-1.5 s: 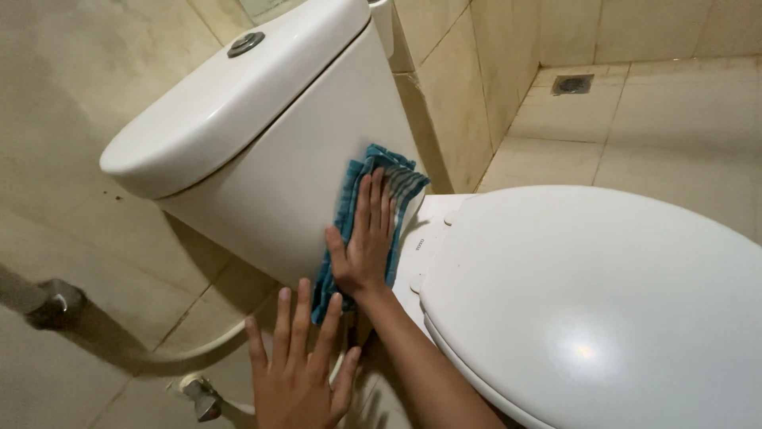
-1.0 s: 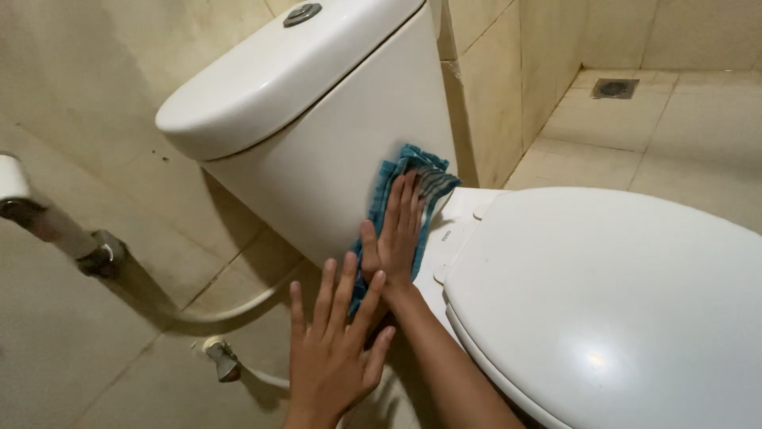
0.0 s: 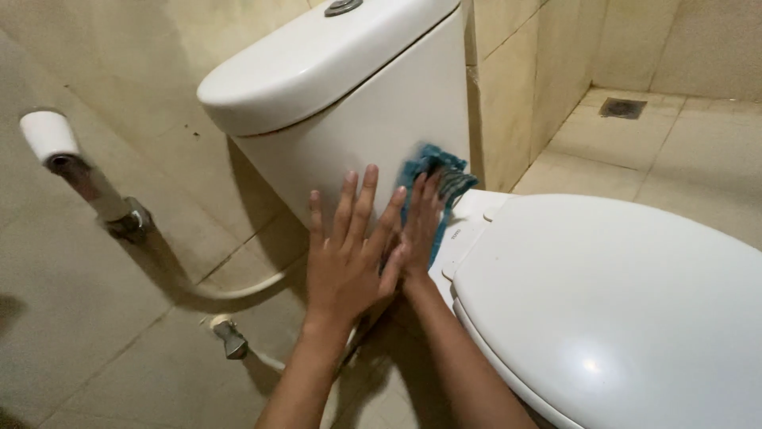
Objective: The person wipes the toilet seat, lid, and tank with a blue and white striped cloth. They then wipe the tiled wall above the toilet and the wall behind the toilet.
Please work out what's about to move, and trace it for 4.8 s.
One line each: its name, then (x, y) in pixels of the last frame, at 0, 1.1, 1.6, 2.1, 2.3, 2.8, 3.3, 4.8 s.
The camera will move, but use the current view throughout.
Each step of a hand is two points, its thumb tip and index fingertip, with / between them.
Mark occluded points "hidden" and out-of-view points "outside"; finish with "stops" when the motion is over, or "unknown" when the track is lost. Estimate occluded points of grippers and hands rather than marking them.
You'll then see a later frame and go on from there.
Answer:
blue and white striped cloth: (433, 191) (432, 188) (412, 173) (402, 106) (408, 80) (431, 174) hidden (571, 258)
left hand: (401, 243)/(397, 188) (405, 255)/(402, 200) (404, 251)/(397, 193) (368, 172)/(332, 103) (328, 100)/(282, 23) (343, 71)/(298, 18) outside unknown
right hand: (383, 210)/(418, 174) (378, 207)/(416, 171) (366, 202)/(398, 164) (350, 131)/(360, 69) (367, 91)/(350, 28) (396, 43)/(360, 2) (531, 3)/outside outside

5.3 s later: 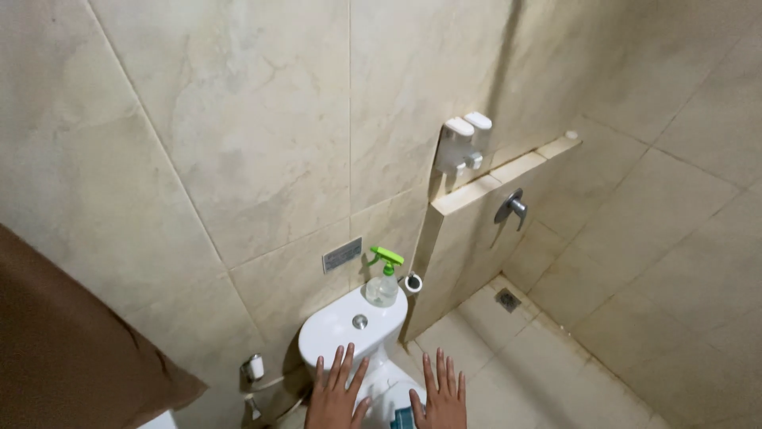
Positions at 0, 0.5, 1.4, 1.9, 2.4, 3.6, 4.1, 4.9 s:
clear spray bottle with green trigger: (383, 282) (383, 282) (383, 282) (383, 282) (403, 280) (413, 318) (485, 381) (589, 403)
left hand: (370, 396)/(365, 354) (368, 320)/(366, 288) (389, 288)/(380, 266) (404, 261)/(405, 233) (406, 269)/(409, 255) (425, 305)/(428, 283) (519, 380)/(512, 352) (636, 396)/(618, 368)
right hand: (412, 386)/(428, 350) (398, 298)/(420, 273) (439, 333)/(464, 315) (433, 330)/(457, 312) (437, 341)/(459, 323) (454, 317)/(476, 294) (552, 404)/(579, 373) outside/(656, 403)

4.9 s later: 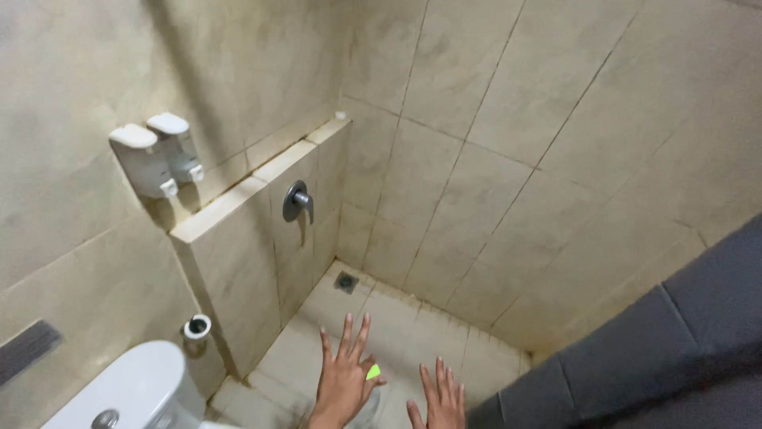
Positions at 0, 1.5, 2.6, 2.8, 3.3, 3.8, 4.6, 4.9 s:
clear spray bottle with green trigger: (370, 393) (383, 259) (344, 176) (341, 165) (335, 127) (323, 116) stops
left hand: (384, 382)/(371, 358) (400, 247)/(380, 247) (359, 145)/(347, 142) (354, 132)/(345, 128) (346, 94)/(336, 93) (339, 84)/(327, 86) (339, 87)/(330, 63) (338, 93)/(328, 68)
right hand: (408, 400)/(423, 364) (407, 269)/(410, 251) (366, 175)/(368, 152) (360, 169)/(364, 147) (359, 136)/(359, 116) (353, 123)/(353, 104) (344, 121)/(343, 100) (342, 125)/(340, 105)

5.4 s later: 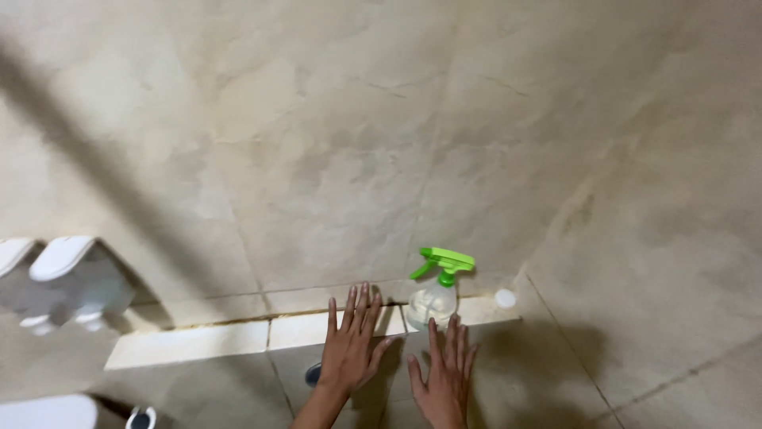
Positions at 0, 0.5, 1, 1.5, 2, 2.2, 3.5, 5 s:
left hand: (390, 340)/(376, 294) (299, 387)/(274, 344) outside outside outside outside outside unknown
right hand: (411, 356)/(433, 319) (340, 393)/(358, 349) outside outside outside outside outside outside

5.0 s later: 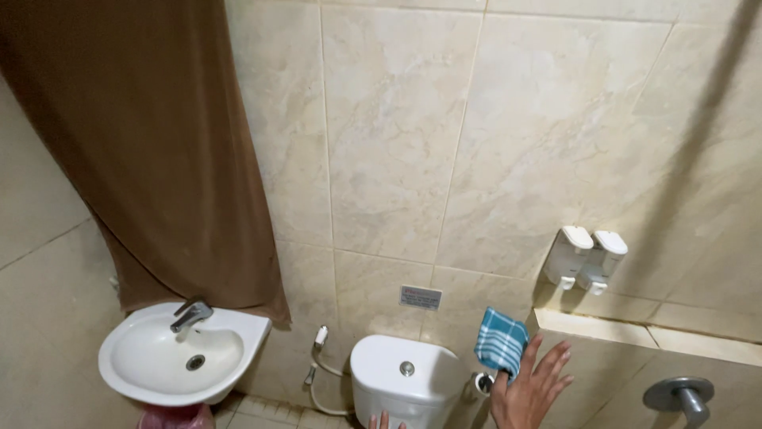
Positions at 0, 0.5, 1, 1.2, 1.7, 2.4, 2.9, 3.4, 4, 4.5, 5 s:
blue and white striped cloth: (501, 343) (469, 318) (410, 355) (410, 353) (414, 357) (418, 361) (423, 361) (439, 371) (445, 375) (445, 368) (447, 364)
right hand: (501, 371)/(540, 336) (469, 341)/(491, 307) (418, 369)/(418, 343) (408, 369)/(413, 340) (410, 376)/(410, 345) (415, 376)/(414, 350) (410, 374)/(417, 351) (428, 381)/(422, 369) (427, 380)/(441, 358) (426, 369)/(441, 350) (425, 365)/(445, 344)

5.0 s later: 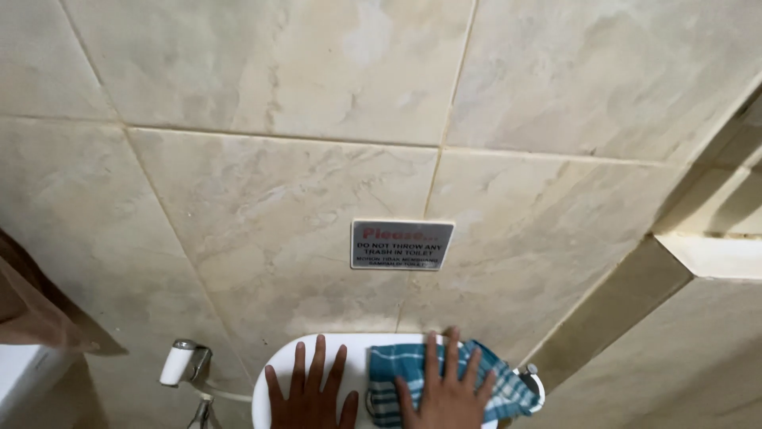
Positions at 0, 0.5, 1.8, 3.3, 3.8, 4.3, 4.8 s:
blue and white striped cloth: (443, 380) (444, 388) (439, 376) hidden hidden (615, 243) (536, 140)
left hand: (355, 399)/(341, 353) (349, 398)/(337, 356) (342, 380)/(334, 349) unknown
right hand: (398, 384)/(431, 336) (399, 390)/(424, 343) (397, 390)/(402, 358) unknown

